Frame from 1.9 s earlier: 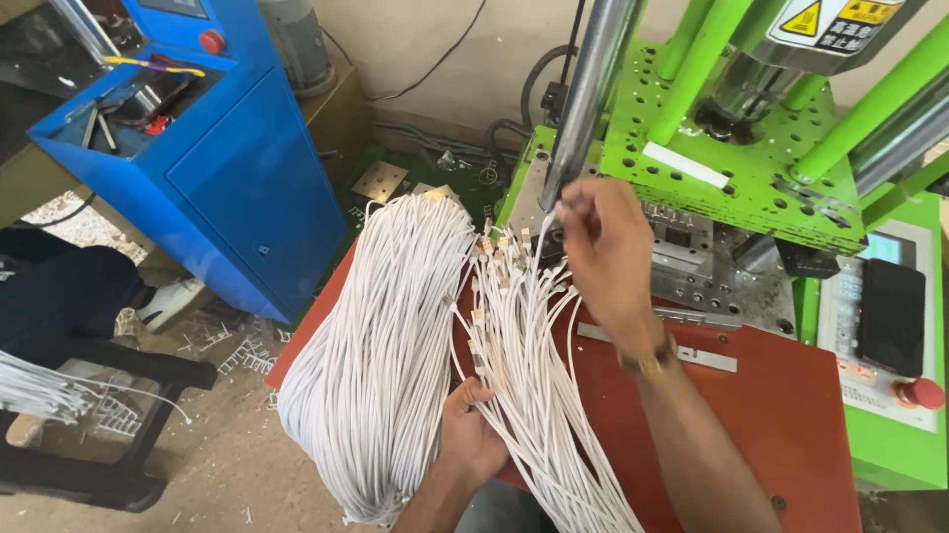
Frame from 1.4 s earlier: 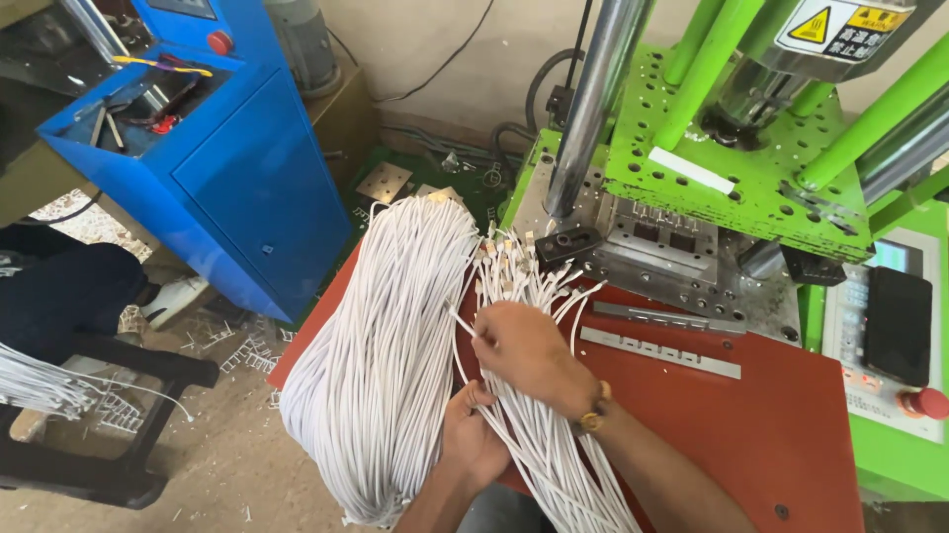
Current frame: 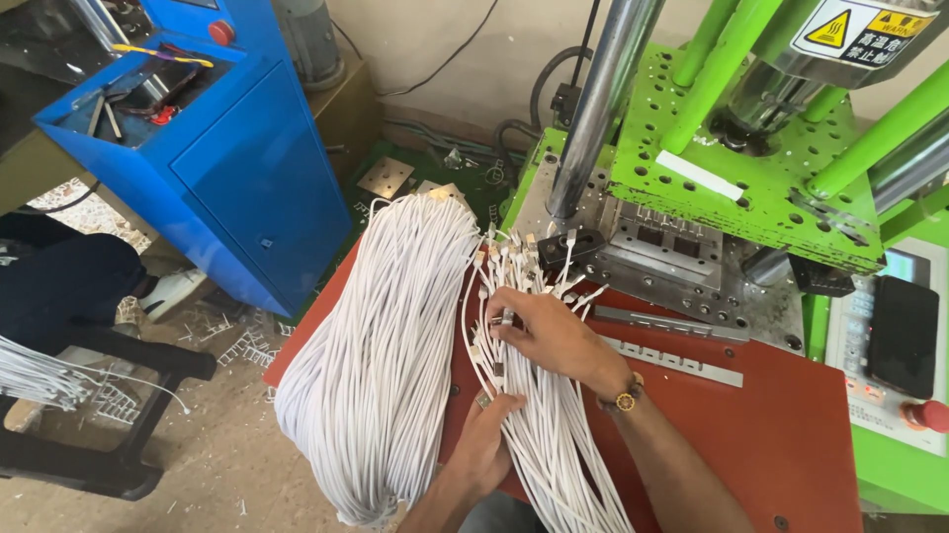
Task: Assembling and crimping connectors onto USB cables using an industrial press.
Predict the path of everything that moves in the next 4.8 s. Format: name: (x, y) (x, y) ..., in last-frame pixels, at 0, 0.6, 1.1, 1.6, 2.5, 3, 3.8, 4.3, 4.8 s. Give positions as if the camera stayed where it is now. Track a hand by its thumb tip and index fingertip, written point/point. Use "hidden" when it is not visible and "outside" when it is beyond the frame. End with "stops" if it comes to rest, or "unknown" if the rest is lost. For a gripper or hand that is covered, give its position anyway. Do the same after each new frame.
right hand: (492, 333)/(496, 317) (513, 254)/(521, 235) (500, 350)/(497, 319) (504, 269)/(523, 261) (529, 261)/(534, 259) (481, 306)/(482, 279) (483, 365)/(475, 342) (493, 363)/(481, 343) (506, 261)/(507, 234)

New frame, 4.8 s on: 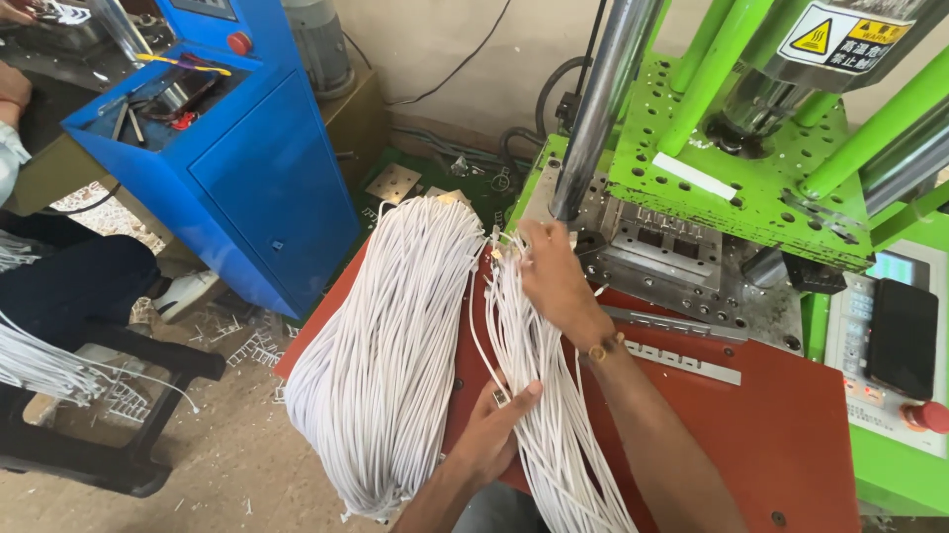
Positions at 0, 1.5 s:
right hand: (510, 261)/(511, 234) (572, 373)/(582, 364)

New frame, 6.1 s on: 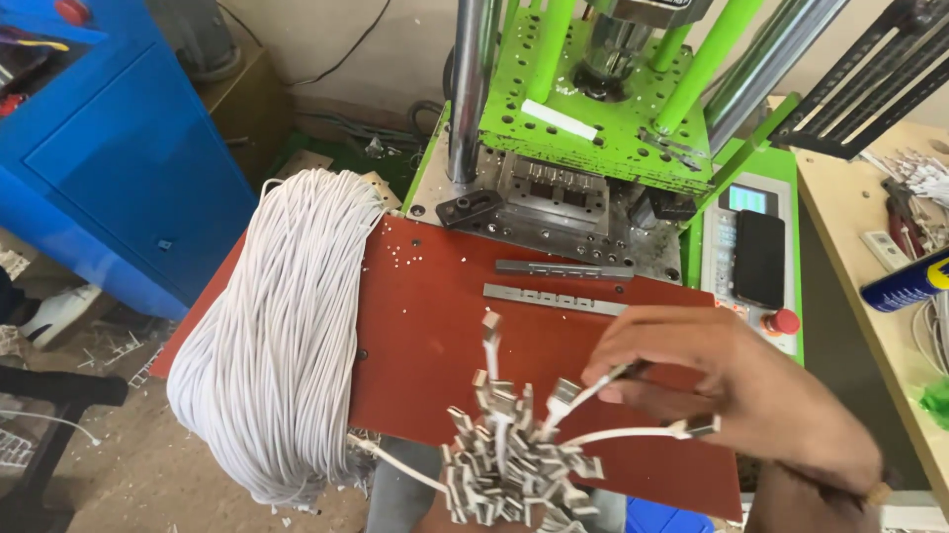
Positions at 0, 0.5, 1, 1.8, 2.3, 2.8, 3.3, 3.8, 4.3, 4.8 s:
bundle of white USB cables with metal plugs: (509, 466) (520, 459) (513, 443) (517, 439) (526, 449) (526, 447) (512, 447) (543, 463) (539, 473) (510, 455)
right hand: (625, 411)/(581, 389) (595, 427)/(576, 413) (631, 443)/(600, 403) (581, 424)/(562, 381) (579, 414)/(564, 408) (586, 413)/(555, 391) (560, 439)/(542, 429) (525, 357)/(505, 334) (517, 421)/(493, 407) (494, 444)/(471, 314)

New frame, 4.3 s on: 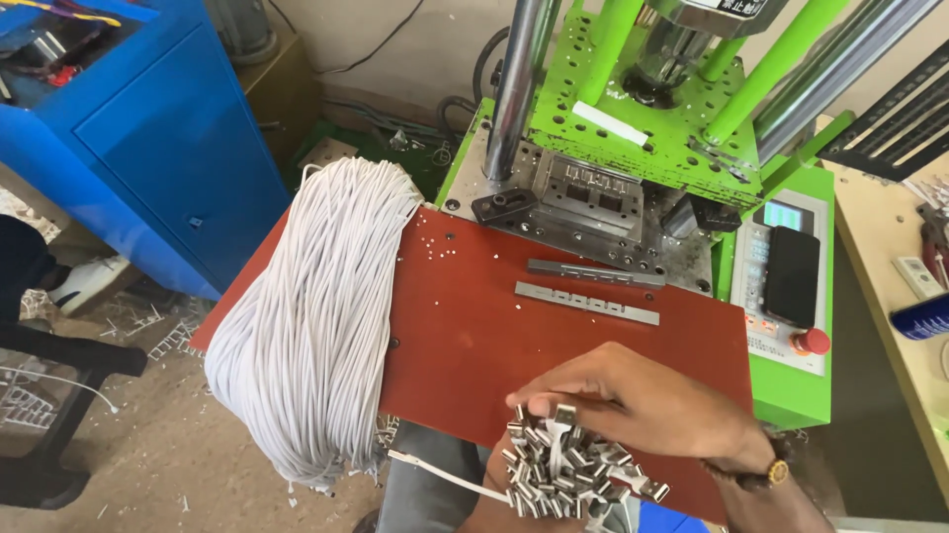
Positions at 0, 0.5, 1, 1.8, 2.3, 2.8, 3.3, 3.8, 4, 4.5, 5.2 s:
bundle of white USB cables with metal plugs: (564, 471) (536, 451) (553, 443) (543, 442) (546, 455) (556, 472) (543, 450) (563, 397) (571, 418) (549, 425) (554, 430)
left hand: (579, 492)/(568, 414) (595, 474)/(565, 392) (524, 415)/(547, 391) (528, 424)/(541, 390) (590, 489)/(565, 398) (601, 495)/(571, 408) (587, 477)/(560, 403) (536, 438)/(555, 385) (470, 459)/(501, 393) (547, 428)/(544, 390) (577, 456)/(541, 389)
right hand: (547, 418)/(522, 402) (532, 440)/(507, 308) (638, 461)/(614, 435) (619, 443)/(605, 423) (572, 461)/(560, 439) (568, 440)/(558, 417) (547, 460)/(524, 397) (495, 497)/(500, 400) (479, 524)/(459, 446) outside/(521, 514) (578, 518)/(560, 485)

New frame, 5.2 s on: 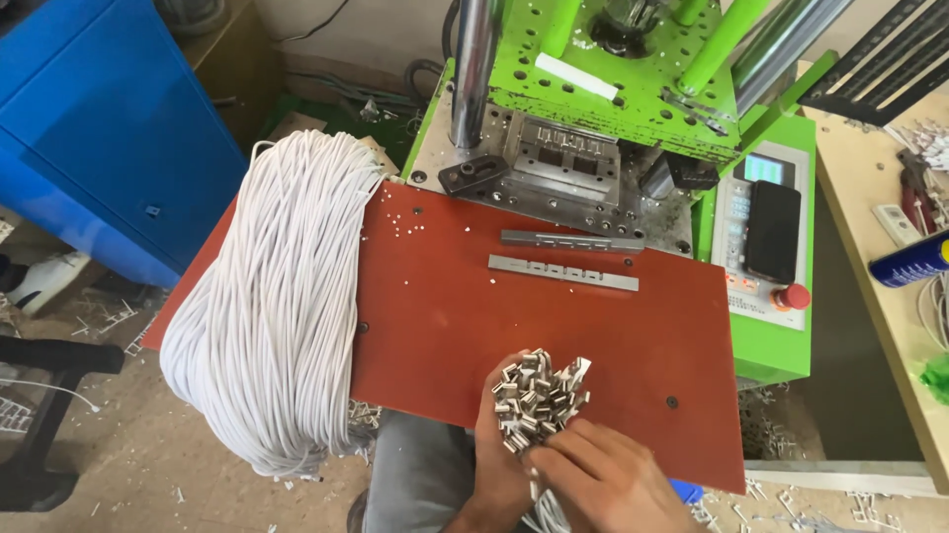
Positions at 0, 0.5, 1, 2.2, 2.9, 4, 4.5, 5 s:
bundle of white USB cables with metal plugs: (537, 400) (541, 409) (562, 447) outside (363, 383) (386, 406) (335, 402) (272, 421)
left hand: (561, 424)/(523, 359) (574, 440)/(531, 364) (570, 459)/(565, 393) outside (390, 426)/(393, 345) (399, 461)/(393, 397) (345, 421)/(331, 374) (250, 429)/(252, 390)
right hand: (563, 486)/(543, 455) (556, 485)/(561, 441) (658, 495)/(600, 293) outside/(730, 477) (510, 479)/(492, 365) unknown

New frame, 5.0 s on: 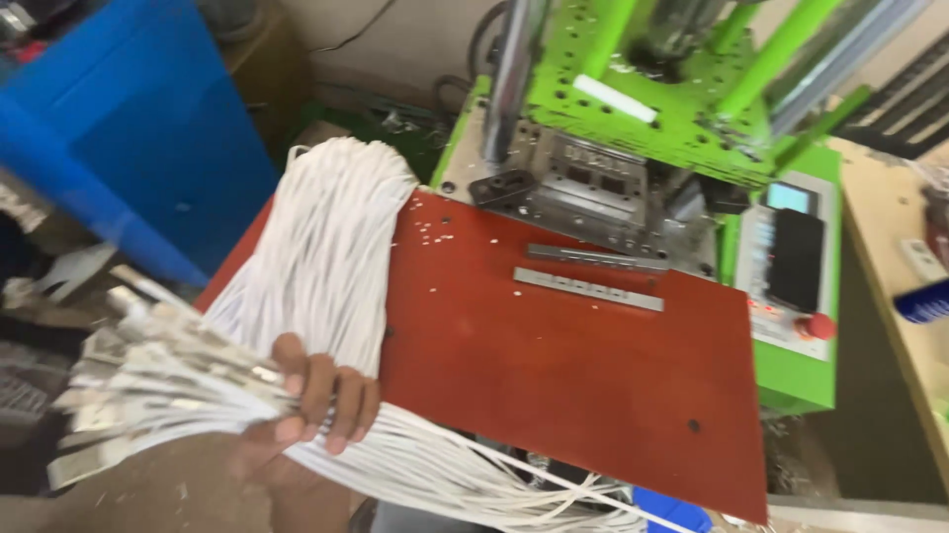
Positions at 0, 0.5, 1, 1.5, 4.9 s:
bundle of white USB cables with metal plugs: (311, 422) (310, 449) (318, 489) outside (422, 528)
left hand: (292, 428)/(294, 390) (286, 470)/(299, 415) (269, 479)/(291, 393) outside (350, 481)/(347, 486)
right hand: outside/(836, 512) (494, 464)/(494, 404) (453, 416)/(444, 419) (392, 523)/(382, 512) outside/(475, 513)

